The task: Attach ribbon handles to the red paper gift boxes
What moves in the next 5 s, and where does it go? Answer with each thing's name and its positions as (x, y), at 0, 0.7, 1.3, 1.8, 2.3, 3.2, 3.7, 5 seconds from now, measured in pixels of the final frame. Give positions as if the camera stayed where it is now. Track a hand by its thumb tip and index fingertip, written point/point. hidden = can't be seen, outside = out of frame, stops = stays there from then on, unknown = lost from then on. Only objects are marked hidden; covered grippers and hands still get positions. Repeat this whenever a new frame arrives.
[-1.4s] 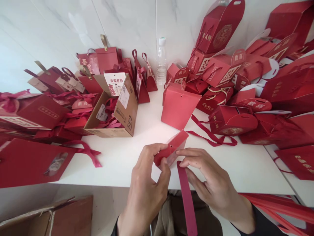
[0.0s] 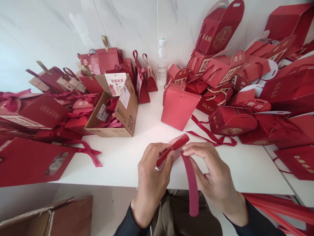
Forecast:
red gift box with floral print: (173, 151) (172, 149) (174, 150) (175, 150) (176, 151) (181, 153) (181, 153) (178, 155)
dark red handle strap: (192, 184) (193, 177) (191, 186) (194, 183) (192, 174) (190, 196) (187, 185) (197, 192)
left hand: (170, 151)/(173, 149) (170, 148)/(171, 146) (169, 155)/(172, 152) (171, 157)/(174, 153) (174, 161)/(177, 155) (182, 168)/(182, 158) (178, 164)/(181, 158) (180, 165)/(182, 163)
right hand: (190, 156)/(185, 154) (190, 152)/(185, 151) (182, 157)/(176, 157) (184, 156)/(179, 156) (184, 156)/(181, 159) (187, 161)/(184, 161) (188, 162)/(183, 160) (192, 162)/(185, 156)

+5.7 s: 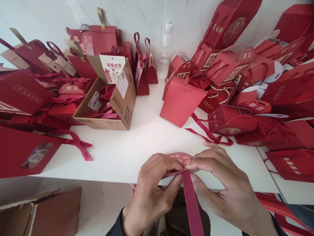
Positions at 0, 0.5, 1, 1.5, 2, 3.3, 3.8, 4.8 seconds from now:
red gift box with floral print: (179, 161) (179, 163) (180, 164) (180, 164) (176, 165) (179, 167) (178, 169) (174, 170)
dark red handle strap: (192, 203) (190, 204) (192, 205) (192, 205) (190, 207) (195, 167) (199, 173) (196, 173)
left hand: (182, 174)/(185, 172) (183, 176)/(187, 171) (183, 177)/(186, 173) (183, 178)/(190, 169) (184, 178)/(183, 175) (184, 181)/(185, 181) (186, 182)/(184, 184) (185, 182)/(180, 173)
right hand: (191, 171)/(187, 168) (192, 172)/(187, 172) (193, 172)/(188, 173) (192, 174)/(188, 175) (190, 179)/(189, 176) (198, 158)/(187, 150) (195, 167)/(184, 162) (191, 169)/(181, 164)

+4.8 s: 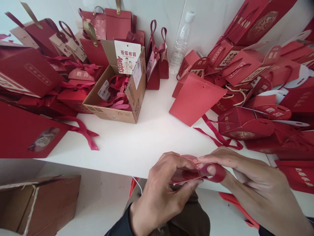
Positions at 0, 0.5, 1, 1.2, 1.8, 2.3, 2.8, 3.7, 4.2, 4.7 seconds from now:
dark red handle strap: (216, 173) (215, 174) (213, 175) (215, 177) (214, 190) (216, 184) (215, 181) hidden hidden (198, 163)
left hand: (199, 181)/(196, 171) (206, 183)/(205, 175) (200, 180)/(201, 173) (198, 180)/(199, 176) (199, 178)/(205, 178) (199, 180)/(203, 170) (200, 180)/(205, 175) (200, 182)/(201, 177) (202, 182)/(201, 179) (196, 171)/(200, 167)

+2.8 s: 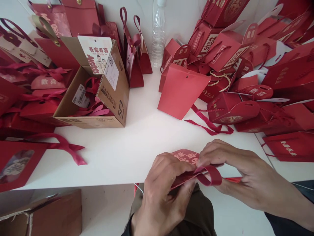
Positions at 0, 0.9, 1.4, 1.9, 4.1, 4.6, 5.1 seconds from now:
red gift box with floral print: (186, 163) (186, 166) (185, 167) (183, 165) (82, 146) (85, 144) (76, 143)
dark red handle strap: (210, 175) hidden hidden (193, 158) (52, 131) (64, 127) (61, 120)
pink-red satin ribbon: (66, 146) (66, 146) (66, 146) (66, 146) (66, 146) (64, 170) (70, 175)
left hand: (195, 178)/(198, 173) (196, 181)/(195, 176) (197, 181)/(195, 179) (189, 171)/(193, 165) (32, 158)/(28, 146) (62, 169)/(68, 168) (81, 209)/(86, 212)

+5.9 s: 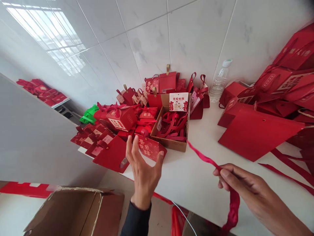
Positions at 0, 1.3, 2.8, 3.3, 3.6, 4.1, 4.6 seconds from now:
pink-red satin ribbon: (226, 178) (183, 161) (183, 161) (183, 161) (183, 161) (183, 163) (171, 160)
left hand: (160, 152)/(139, 137) (173, 131)/(167, 128) (175, 118)/(173, 117) (175, 118)/(173, 116) (170, 114)/(172, 116) (173, 103)/(175, 104) (168, 91)/(169, 93)
right hand: (221, 171)/(218, 183) (194, 185)/(185, 179) (195, 183)/(185, 179) (194, 183)/(184, 179) (193, 182)/(186, 185) (188, 174)/(184, 178) (179, 161)/(178, 158)

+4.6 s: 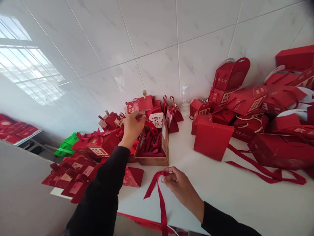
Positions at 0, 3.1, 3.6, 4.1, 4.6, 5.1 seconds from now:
plain red gift box: (294, 59) (296, 49) (278, 95) (247, 176) (230, 171) (223, 168)
dark red handle strap: (149, 123) hidden hidden outside (199, 225) (188, 204)
right hand: (163, 177)/(164, 175) (293, 50)/(301, 41) unknown

